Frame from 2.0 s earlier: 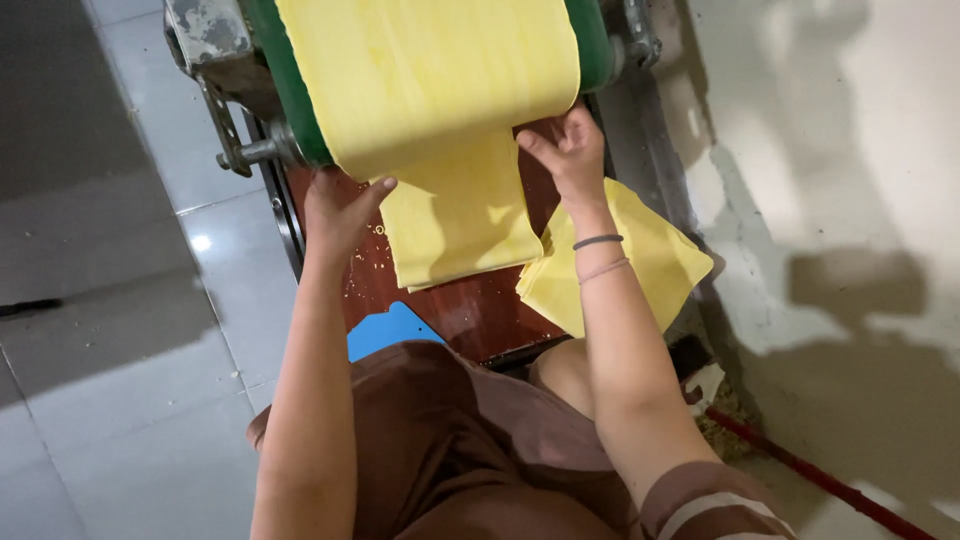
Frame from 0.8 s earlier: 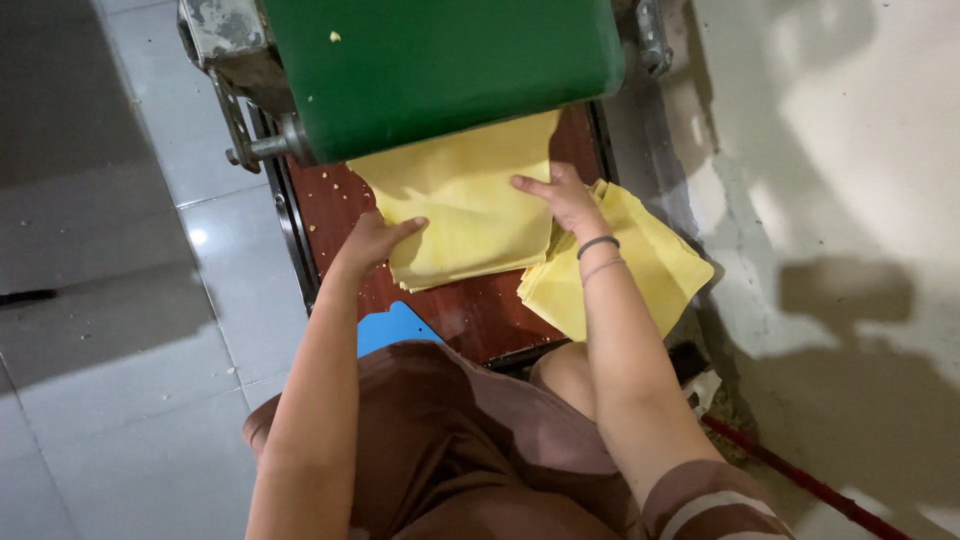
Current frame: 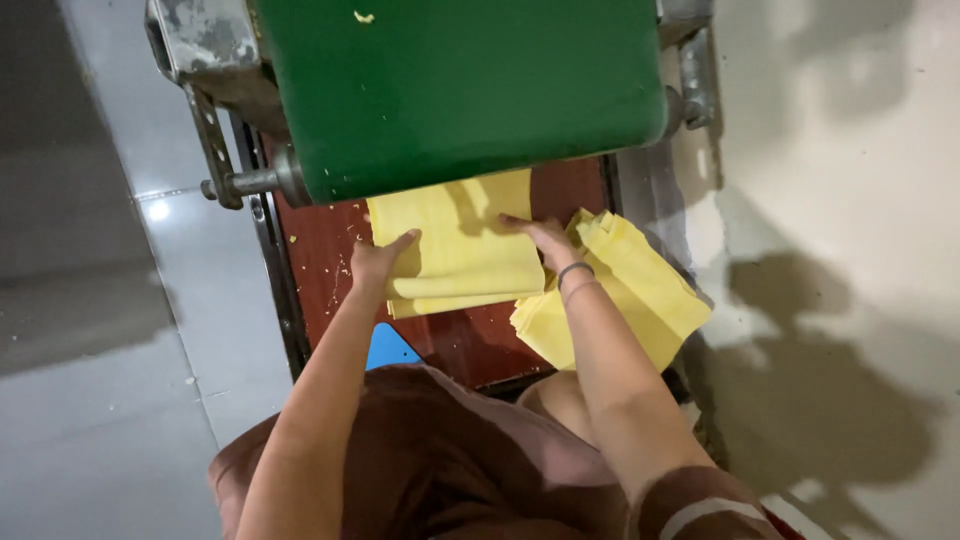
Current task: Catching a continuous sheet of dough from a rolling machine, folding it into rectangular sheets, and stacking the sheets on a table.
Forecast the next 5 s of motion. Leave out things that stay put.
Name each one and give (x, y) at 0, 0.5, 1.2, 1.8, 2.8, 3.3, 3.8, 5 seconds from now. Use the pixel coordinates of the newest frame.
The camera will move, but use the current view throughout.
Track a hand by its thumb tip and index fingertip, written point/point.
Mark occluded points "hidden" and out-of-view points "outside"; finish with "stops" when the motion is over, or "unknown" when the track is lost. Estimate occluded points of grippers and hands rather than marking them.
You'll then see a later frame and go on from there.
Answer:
folded yellow dough sheet: (458, 240) (468, 260) (444, 281) outside hidden hidden hidden hidden
left hand: (418, 244)/(373, 252) (411, 232)/(400, 237) (407, 303)/(415, 292) outside unknown
right hand: (512, 228)/(527, 230) (508, 204)/(547, 206) (490, 261)/(516, 256) outside unknown

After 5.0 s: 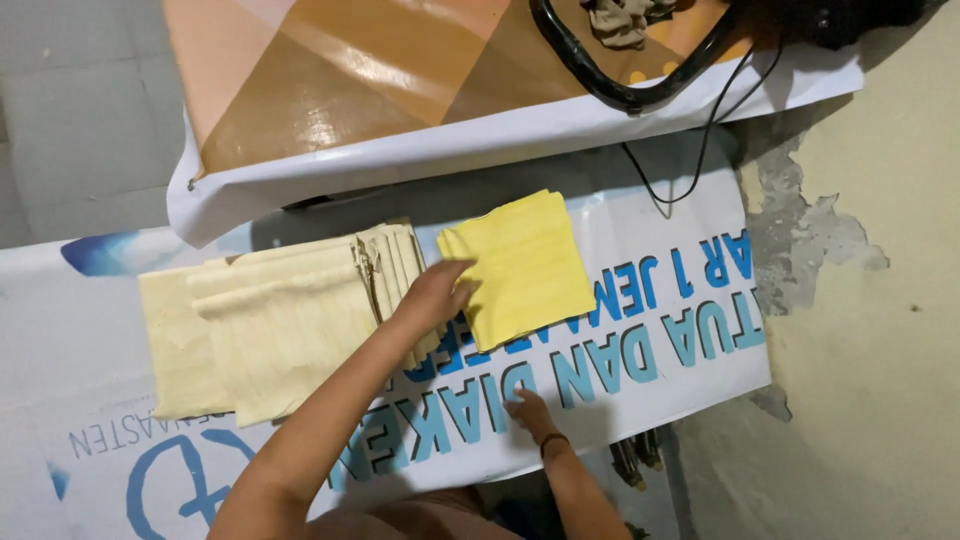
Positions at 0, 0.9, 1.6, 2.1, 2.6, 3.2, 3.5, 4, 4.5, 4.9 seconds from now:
left hand: (469, 293)/(473, 265) outside outside outside outside outside outside outside outside outside
right hand: (515, 407)/(511, 397) (414, 496)/(426, 469) outside outside outside outside outside outside outside outside

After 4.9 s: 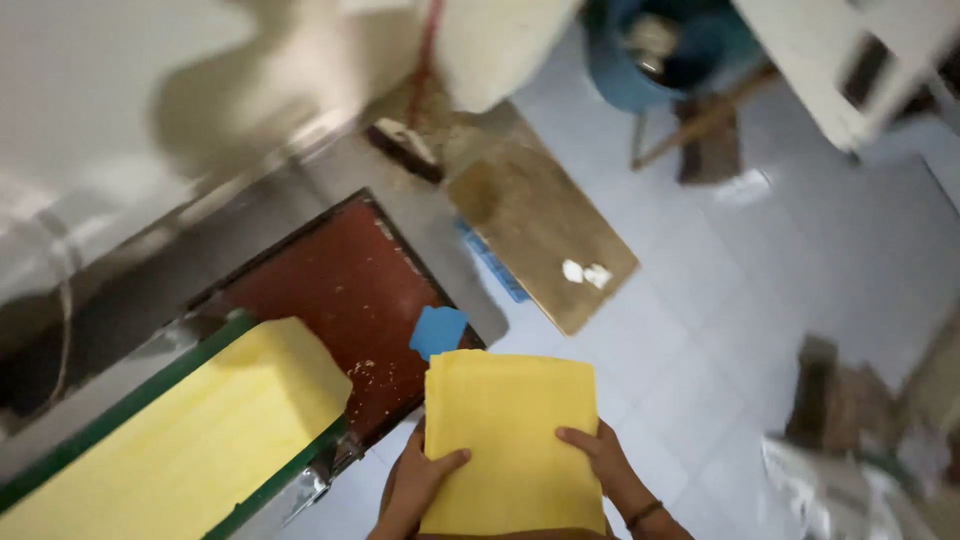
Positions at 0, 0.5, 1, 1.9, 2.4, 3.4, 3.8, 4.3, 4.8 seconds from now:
folded yellow dough stack: (511, 444) outside outside outside outside outside outside hidden hidden
left hand: (465, 451)/(437, 430) outside outside outside outside outside outside outside outside
right hand: (559, 432)/(558, 417) outside outside outside outside outside outside outside outside

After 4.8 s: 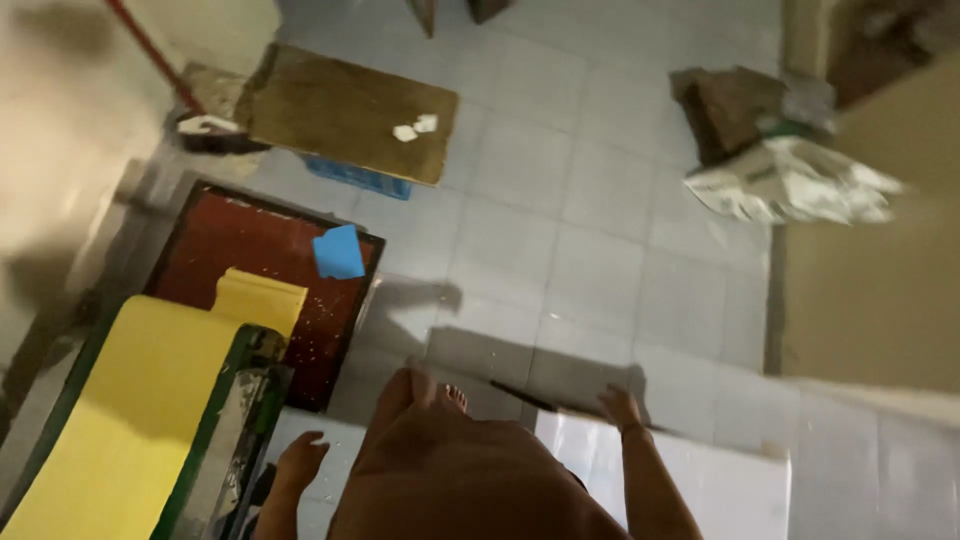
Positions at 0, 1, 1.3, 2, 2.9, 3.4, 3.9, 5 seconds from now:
long yellow dough sheet: (127, 405) (127, 405) (127, 405) (127, 405) (127, 405) (127, 405) (127, 405) (191, 328)
left hand: (328, 441)/(324, 435) (308, 230)/(318, 240) (287, 259)/(292, 260) (340, 193)/(341, 201) (224, 86)/(219, 90) unknown
right hand: (594, 397)/(598, 387) (357, 137)/(366, 131) (218, 91)/(222, 81) (345, 182)/(351, 182) (315, 186)/(315, 197) (308, 198)/(295, 210) (240, 230)/(237, 233) (158, 298)/(152, 294)

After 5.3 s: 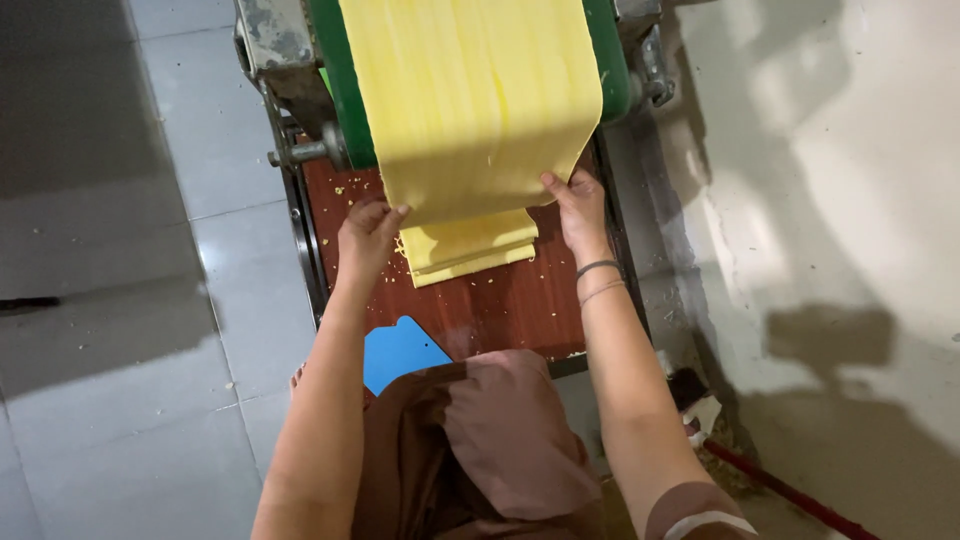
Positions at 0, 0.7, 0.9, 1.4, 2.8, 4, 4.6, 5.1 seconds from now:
long yellow dough sheet: (477, 132) (480, 142) (480, 149) (476, 152) (480, 150) (475, 164) (467, 164) (476, 149)
left hand: (407, 209)/(401, 218) (418, 258)/(410, 260) (419, 266)/(412, 268) (413, 273)/(402, 276) (413, 201)/(404, 222) (428, 276)/(409, 284) (408, 242)/(368, 227) (435, 195)/(415, 187)
right hand: (543, 173)/(553, 175) (523, 219)/(532, 220) (524, 235)/(532, 237) (510, 244)/(538, 247) (537, 184)/(549, 182) (518, 269)/(532, 277) (524, 236)/(572, 207) (551, 142)/(572, 140)

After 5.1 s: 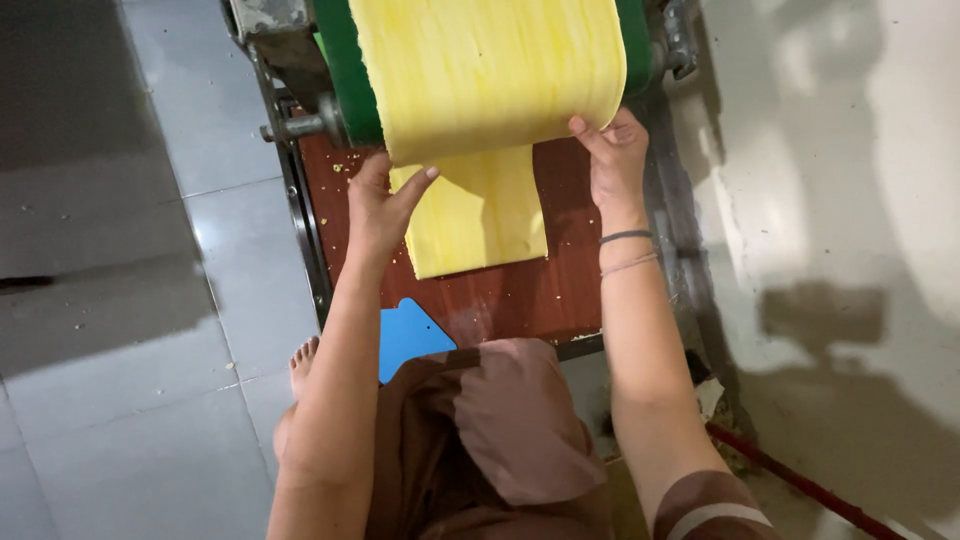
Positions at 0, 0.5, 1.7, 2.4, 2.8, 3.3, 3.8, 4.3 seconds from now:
long yellow dough sheet: (483, 120) (485, 134) (475, 147) (473, 147) (485, 132) (489, 141) (489, 150) (486, 151)
left hand: (439, 169)/(418, 160) (416, 184)/(411, 198) (431, 267)/(409, 270) (430, 195)/(373, 162) (430, 160)/(421, 144) (438, 178)/(417, 167) (433, 221)/(423, 225) (437, 263)/(414, 267)
right hand: (563, 112)/(585, 110) (547, 158)/(560, 159) (517, 247)/(539, 262) (536, 186)/(583, 148) (572, 122)/(581, 108) (552, 155)/(565, 153) (540, 214)/(552, 216) (525, 249)/(536, 252)

